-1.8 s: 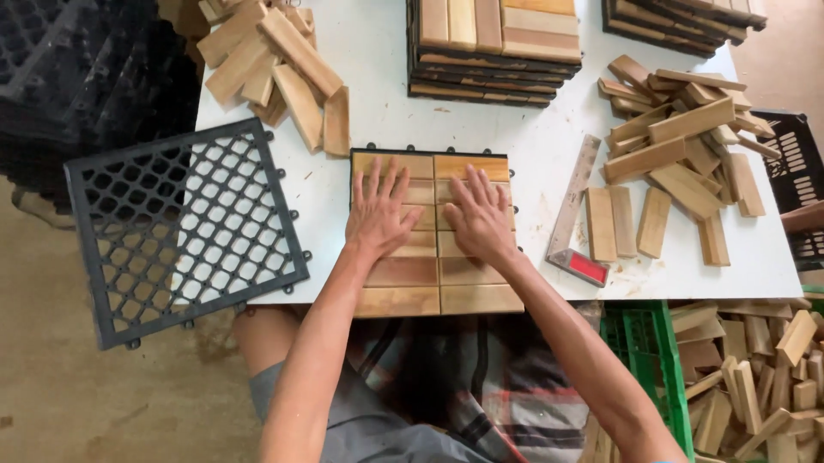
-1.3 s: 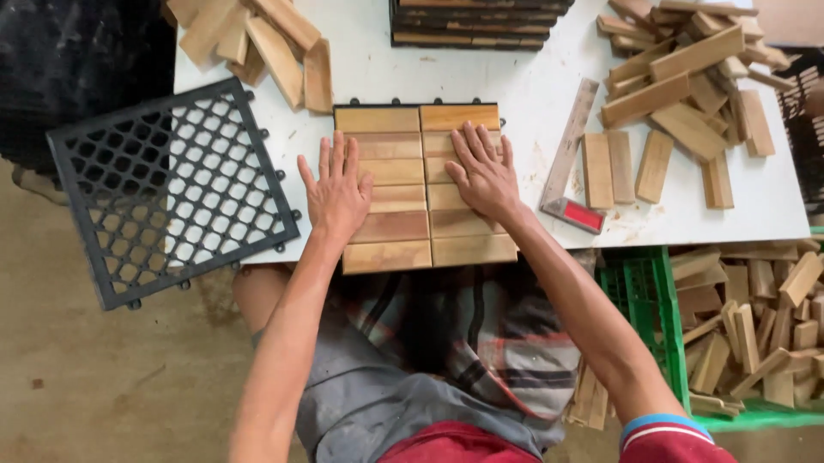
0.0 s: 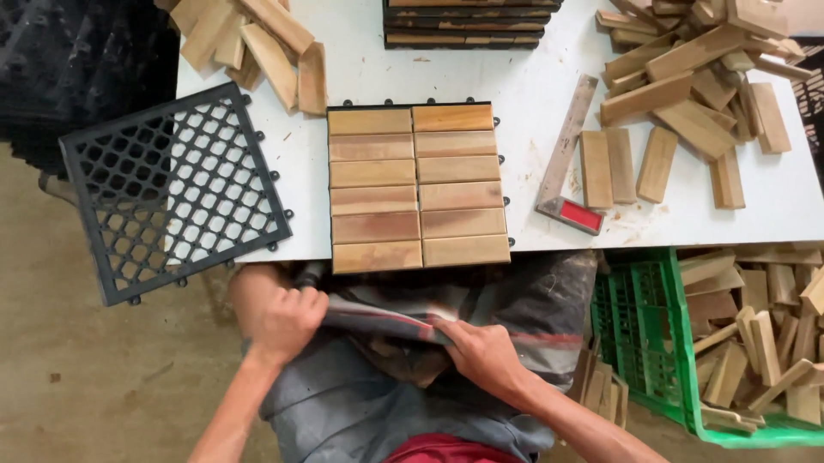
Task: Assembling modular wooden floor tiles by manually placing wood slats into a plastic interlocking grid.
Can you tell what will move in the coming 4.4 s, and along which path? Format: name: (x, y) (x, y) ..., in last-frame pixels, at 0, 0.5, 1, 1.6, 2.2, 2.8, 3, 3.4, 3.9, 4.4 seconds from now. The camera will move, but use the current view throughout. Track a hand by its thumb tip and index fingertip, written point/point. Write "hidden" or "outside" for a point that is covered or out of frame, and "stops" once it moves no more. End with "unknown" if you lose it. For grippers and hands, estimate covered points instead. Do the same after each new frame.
plaid cloth: (444, 322) (419, 325) (409, 344) stops
tan wooden slat: (458, 168) (458, 168) (458, 168) (458, 168) (458, 168) (450, 156) (451, 145) (374, 165) (372, 170) (374, 173)
pale pinkish wooden slat: (456, 143) (456, 143) (456, 143) (456, 143) (456, 143) (456, 143) (456, 143) (456, 143) (432, 147) (430, 156)
orange wooden slat: (453, 118) (453, 118) (453, 118) (453, 118) (453, 118) (453, 118) (453, 118) (453, 118) (433, 119) (442, 141)
left hand: (308, 296)/(313, 307) (222, 360)/(240, 329) (312, 425)/(321, 414) (400, 233)/(368, 196) (394, 188)/(367, 157) (393, 199)/(363, 164) (418, 195)/(374, 151) (382, 147)/(374, 149) (376, 153)/(367, 151) (380, 158)/(369, 154)
right hand: (452, 341)/(432, 321) (470, 379)/(453, 373) (473, 407)/(460, 398) (487, 249)/(511, 208) (453, 218)/(481, 168) (468, 148)/(500, 126) (468, 118)/(490, 93) (429, 161)/(434, 99) (442, 169)/(432, 97) (444, 178)/(444, 134)

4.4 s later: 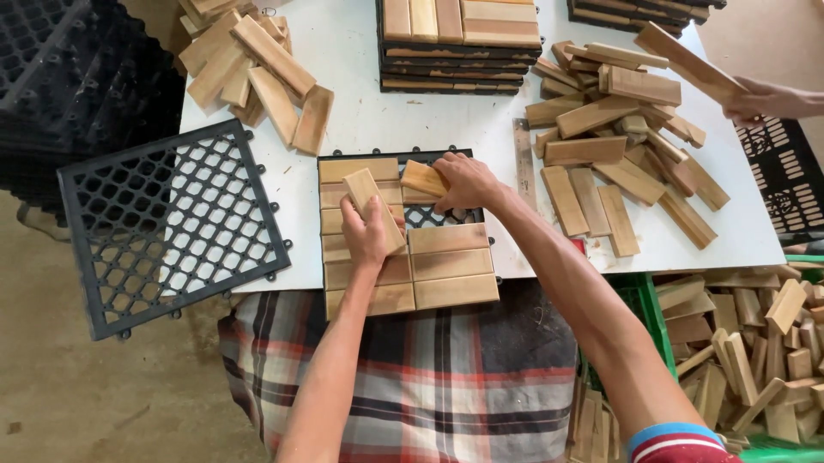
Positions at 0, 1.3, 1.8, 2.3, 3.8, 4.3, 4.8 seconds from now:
tan wooden slat: (375, 211) (375, 205) (418, 181) (410, 180) (409, 175) (401, 182) (396, 187)
pale pinkish wooden slat: (425, 195) (466, 172) stops
orange wooden slat: (435, 181) (435, 169) (417, 177) stops
left hand: (381, 197)/(370, 193) (373, 192)/(378, 190) (367, 190)/(375, 181) (375, 191)/(384, 186) (422, 215)/(415, 194) (404, 218)/(400, 188) (403, 226)/(409, 197)
right hand: (437, 215)/(436, 175) (420, 182)/(435, 168) (413, 189)/(428, 166) (410, 185)/(422, 167) (421, 201)/(424, 196) (421, 207)/(425, 192) (417, 206)/(426, 182)

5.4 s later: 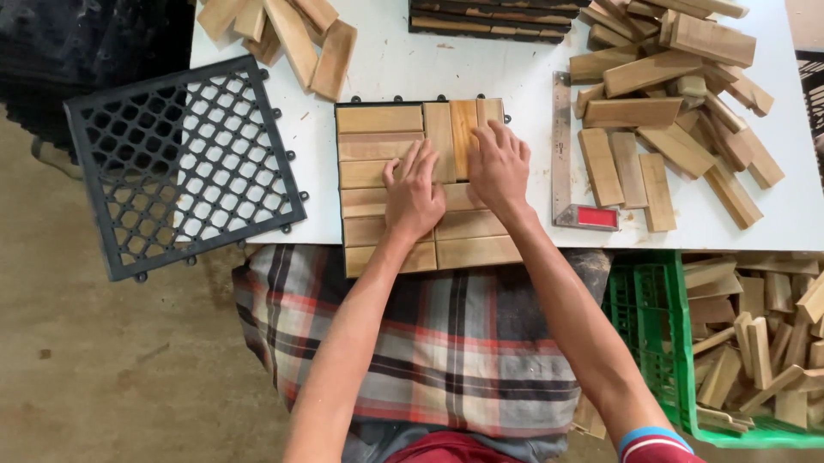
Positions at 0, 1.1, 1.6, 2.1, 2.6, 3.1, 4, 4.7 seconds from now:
pale pinkish wooden slat: (492, 129) (473, 136) stops
yellowish wooden slat: (406, 258) (406, 258) (390, 258) (476, 251) (439, 291) (421, 291) (436, 300) (440, 242)
reddish-brown wooden slat: (366, 230) (366, 230) (366, 230) (366, 230) (366, 230) (366, 230) (426, 260) (427, 242)
pink striped wooden slat: (364, 202) (364, 202) (364, 202) (364, 202) (364, 202) (405, 219) (407, 234) (415, 270)
left hand: (439, 185)/(438, 155) (399, 216)/(373, 190) (375, 180)/(366, 189) (399, 259)/(370, 194) (419, 262)/(372, 217) (390, 213)/(374, 222) (415, 251)/(387, 246) (424, 294)/(403, 281)
right hand: (471, 148)/(473, 133) (414, 274)/(428, 238) (427, 263)/(429, 251) (504, 224)/(507, 205) (418, 285)/(426, 265) (414, 280)/(425, 257) (431, 287)/(434, 265) (430, 253)/(426, 233)

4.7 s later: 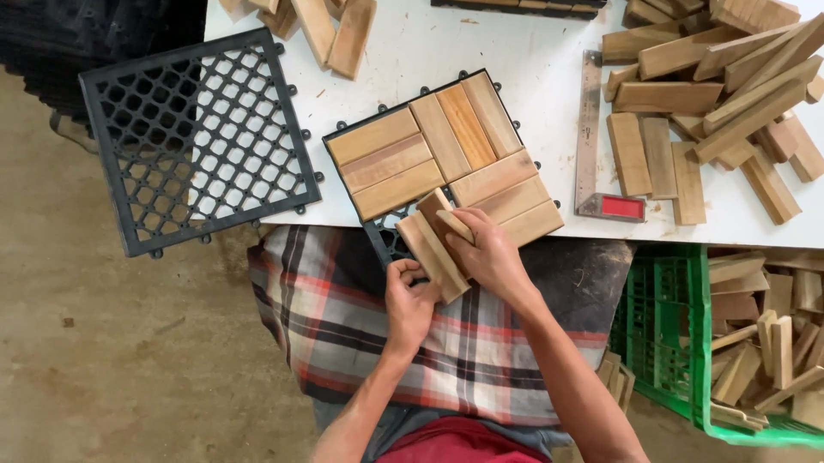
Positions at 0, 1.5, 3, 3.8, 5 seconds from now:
black grid tile with wooden slats: (445, 185) (441, 177) (443, 177) (446, 163) (443, 162)
yellowish wooden slat: (457, 229) (431, 215) (429, 209) stops
reddish-brown wooden slat: (444, 229) (399, 200) stops
pink striped wooden slat: (431, 257) (371, 254) (378, 202) stops
left hand: (438, 281)/(417, 267) (415, 289)/(379, 243) (407, 220)/(363, 190) (424, 182)/(379, 150) (422, 185)/(397, 155)
right hand: (446, 239)/(442, 218) (430, 235)/(446, 188) (499, 229)/(503, 203) (431, 189)/(443, 154) (440, 164)/(442, 134)

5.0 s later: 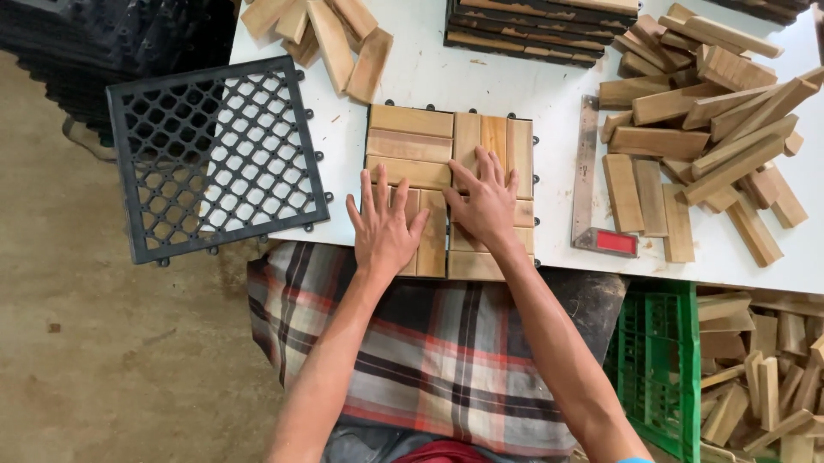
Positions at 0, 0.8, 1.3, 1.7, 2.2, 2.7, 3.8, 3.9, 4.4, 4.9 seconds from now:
yellowish wooden slat: (433, 234) (433, 234) (433, 234) (433, 234) (433, 234) (433, 234) (444, 241) (444, 241) (426, 268) (447, 281)
left hand: (429, 212)/(406, 182) (427, 212)/(407, 178) (425, 211)/(405, 178) (421, 216)/(406, 185) (411, 212)/(407, 186) (410, 214)/(414, 193) (438, 260)/(434, 241) (437, 259)/(433, 242) (448, 268)/(431, 262) (414, 259)/(418, 276)
right hand: (445, 193)/(449, 165) (440, 183)/(445, 152) (425, 305)/(435, 253) (429, 316)/(436, 264) (417, 287)/(446, 244) (416, 272)/(448, 238) (459, 270)/(470, 235) (458, 270)/(469, 235) (444, 305)/(444, 258) (478, 302)/(476, 265)

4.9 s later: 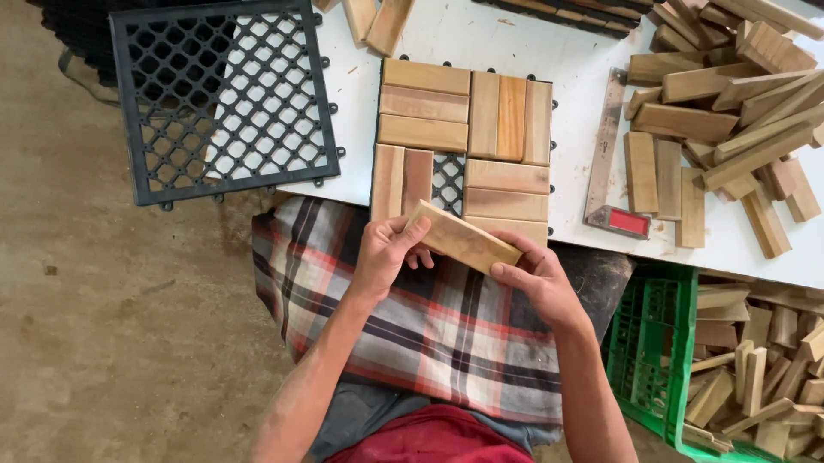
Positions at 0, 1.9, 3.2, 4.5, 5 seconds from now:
light beige wooden slat: hidden (755, 172) (505, 219) (454, 197) (455, 194)
right hand: (490, 268)/(490, 232) (735, 179)/(762, 191) (557, 181)/(549, 186) (466, 221)/(472, 198) (461, 231)/(473, 195)

